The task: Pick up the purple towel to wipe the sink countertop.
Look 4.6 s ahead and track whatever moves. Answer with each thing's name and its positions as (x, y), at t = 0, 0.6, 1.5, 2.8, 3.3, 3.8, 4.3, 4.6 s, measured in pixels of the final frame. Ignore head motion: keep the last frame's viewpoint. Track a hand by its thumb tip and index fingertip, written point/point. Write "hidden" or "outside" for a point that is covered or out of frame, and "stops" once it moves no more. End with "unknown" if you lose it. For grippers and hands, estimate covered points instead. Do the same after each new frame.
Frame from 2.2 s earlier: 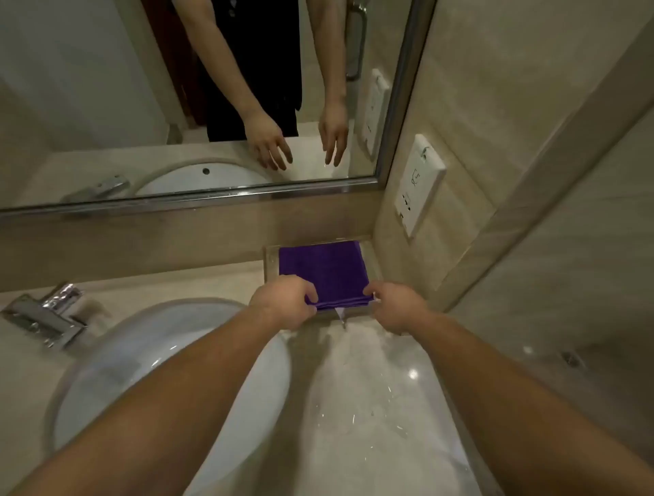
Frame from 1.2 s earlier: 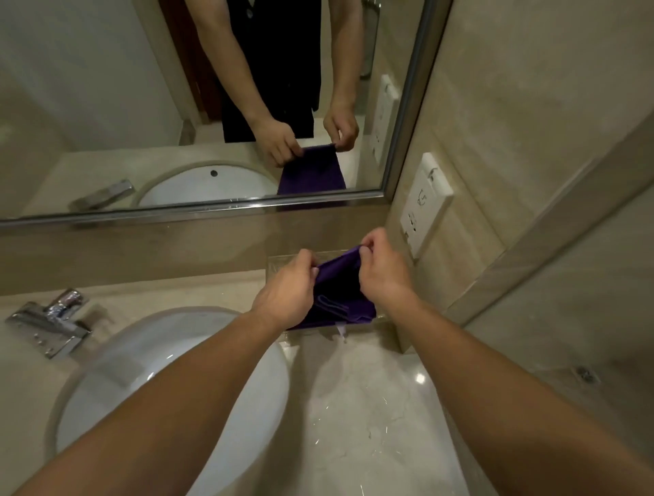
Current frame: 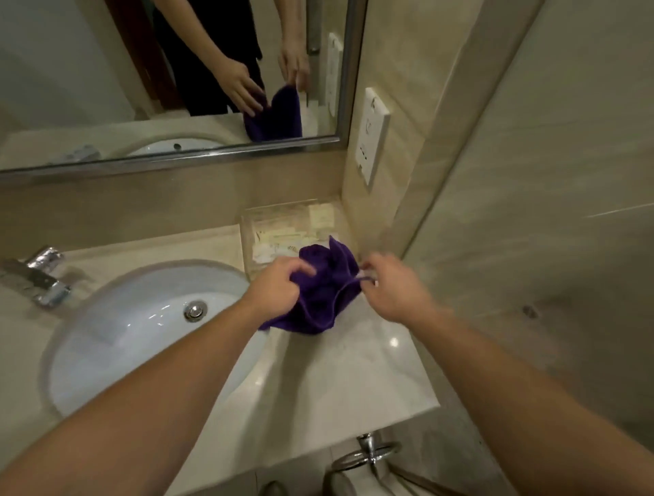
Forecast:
purple towel: (322, 288) (310, 295) (319, 296) (330, 342) (333, 359) (335, 380) (322, 399) (314, 408)
left hand: (287, 290)/(316, 277) (284, 315)/(290, 289) (260, 346)/(251, 341) (252, 347)/(251, 329) (251, 347)/(255, 330) (246, 348)/(251, 332) (239, 350)/(248, 336) (239, 349)/(248, 335)
right hand: (365, 278)/(363, 269) (323, 304)/(319, 269) (291, 302)/(295, 274) (297, 354)/(293, 328) (302, 376)/(296, 349) (302, 399)/(298, 369) (284, 431)/(279, 400) (278, 472)/(272, 427)

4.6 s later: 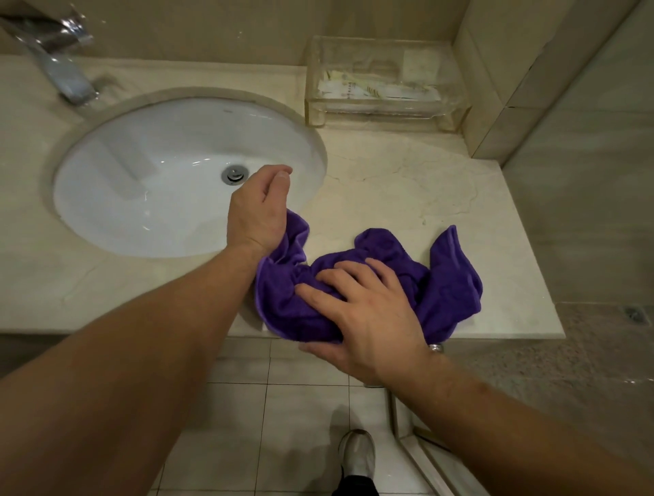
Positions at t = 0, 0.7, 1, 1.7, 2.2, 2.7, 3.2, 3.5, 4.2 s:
purple towel: (368, 281) (405, 247) (412, 249) (437, 258) (494, 273) (498, 284) (475, 230) (463, 205) (453, 180)
left hand: (279, 174)/(293, 170) (282, 177)/(293, 174) (303, 186)/(307, 180) (315, 201)/(311, 193) (317, 200)/(310, 192) (314, 196)/(310, 195) (315, 197)/(310, 193) (316, 198)/(309, 195) (322, 202)/(311, 203)
right hand: (300, 346)/(302, 290) (433, 234)/(437, 237) (369, 230)/(406, 179) (395, 261)/(403, 230) (468, 265)/(472, 240) (472, 268)/(511, 236) (454, 206)/(482, 186) (445, 177)/(467, 162) (448, 151)/(453, 166)

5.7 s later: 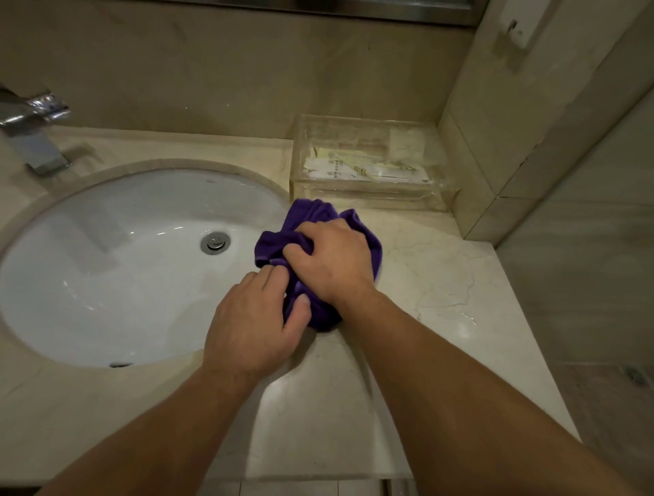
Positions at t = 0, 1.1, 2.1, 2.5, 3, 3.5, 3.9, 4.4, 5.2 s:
purple towel: (317, 256) (344, 237) (481, 283) (514, 366) (440, 400) (323, 382) (249, 394) (146, 415) outside
left hand: (304, 292)/(290, 296) (287, 294)/(281, 271) (286, 290)/(281, 271) (284, 291)/(279, 274) (284, 306)/(272, 289) (116, 347)/(121, 318) (28, 378)/(54, 342) outside outside
right hand: (290, 243)/(298, 258) (311, 225)/(320, 217) (450, 271)/(455, 258) (476, 350)/(483, 320) (391, 385)/(415, 366) (261, 386)/(292, 341) (180, 405)/(221, 352) (66, 416)/(128, 363) outside

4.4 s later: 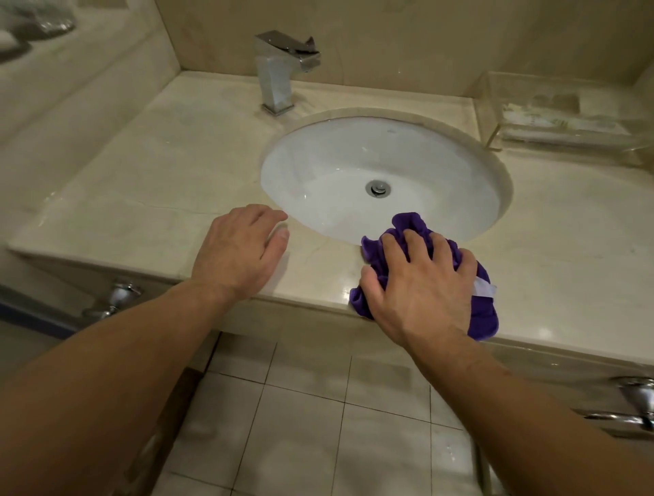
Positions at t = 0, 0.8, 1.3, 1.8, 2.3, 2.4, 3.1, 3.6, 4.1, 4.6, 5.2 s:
purple towel: (422, 278) (281, 256) (197, 241) (134, 227) (120, 202) (118, 197) (131, 168) (159, 141) (171, 127) (183, 108) (177, 92)
left hand: (280, 227)/(279, 220) (141, 220)/(148, 209) (69, 212)/(81, 205) (57, 226)/(70, 216) (58, 207)/(75, 199) (61, 204)/(76, 190) (94, 188)/(106, 188) (129, 172)/(129, 162) (145, 165)/(142, 146) (155, 108)/(163, 106) (165, 94)/(168, 92)
right hand: (374, 266)/(392, 245) (231, 250)/(261, 234) (143, 242)/(177, 224) (75, 230)/(112, 212) (63, 206)/(86, 195) (65, 204)/(84, 189) (87, 173)/(97, 165) (117, 140)/(123, 135) (133, 124)/(136, 119) (151, 104)/(154, 100) (167, 79)/(170, 72)

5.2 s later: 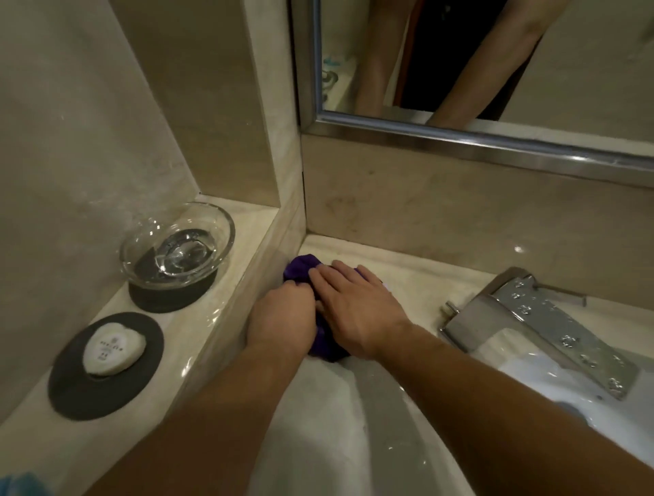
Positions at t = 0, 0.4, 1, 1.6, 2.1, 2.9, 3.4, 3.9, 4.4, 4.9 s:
purple towel: (322, 305) (345, 326) (360, 335) (350, 332) (387, 346) (366, 298) (363, 324) (361, 372) (351, 431) (348, 479)
left hand: (304, 307)/(304, 296) (295, 288)/(300, 282) (286, 276)/(296, 254) (308, 311)/(339, 269) (378, 329)/(365, 299) (367, 286)/(366, 257) (368, 311)/(364, 278) (346, 372)/(353, 328) (332, 438)/(338, 381) (320, 491)/(329, 426)
right hand: (317, 297)/(311, 270) (402, 324)/(391, 313) (478, 333)/(471, 321) (414, 334)/(408, 313) (400, 382)/(403, 329) (375, 305)/(382, 268) (376, 346)/(373, 298) (400, 396)/(387, 347) (390, 454)/(375, 400) (390, 490)/(383, 427)

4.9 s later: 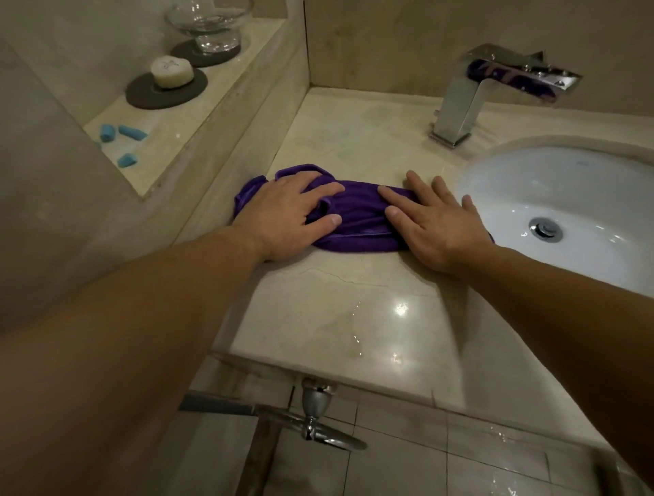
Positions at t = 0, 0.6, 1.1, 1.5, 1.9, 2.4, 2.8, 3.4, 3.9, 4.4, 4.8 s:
purple towel: (358, 215) (359, 247) (351, 283) (345, 307) (340, 328) (333, 363) (310, 471) outside hidden hidden outside
left hand: (336, 213)/(340, 181) (327, 247)/(334, 210) (319, 283)/(326, 240) (313, 310)/(320, 261) (305, 327)/(314, 279) (295, 342)/(298, 306) (282, 440)/(297, 406) (516, 390)/(565, 423) unknown
right hand: (390, 207)/(383, 182) (379, 252)/(400, 217) (373, 291)/(398, 245) (367, 316)/(393, 265) (366, 335)/(390, 283) (363, 375)/(371, 318) (346, 431)/(328, 443) unknown

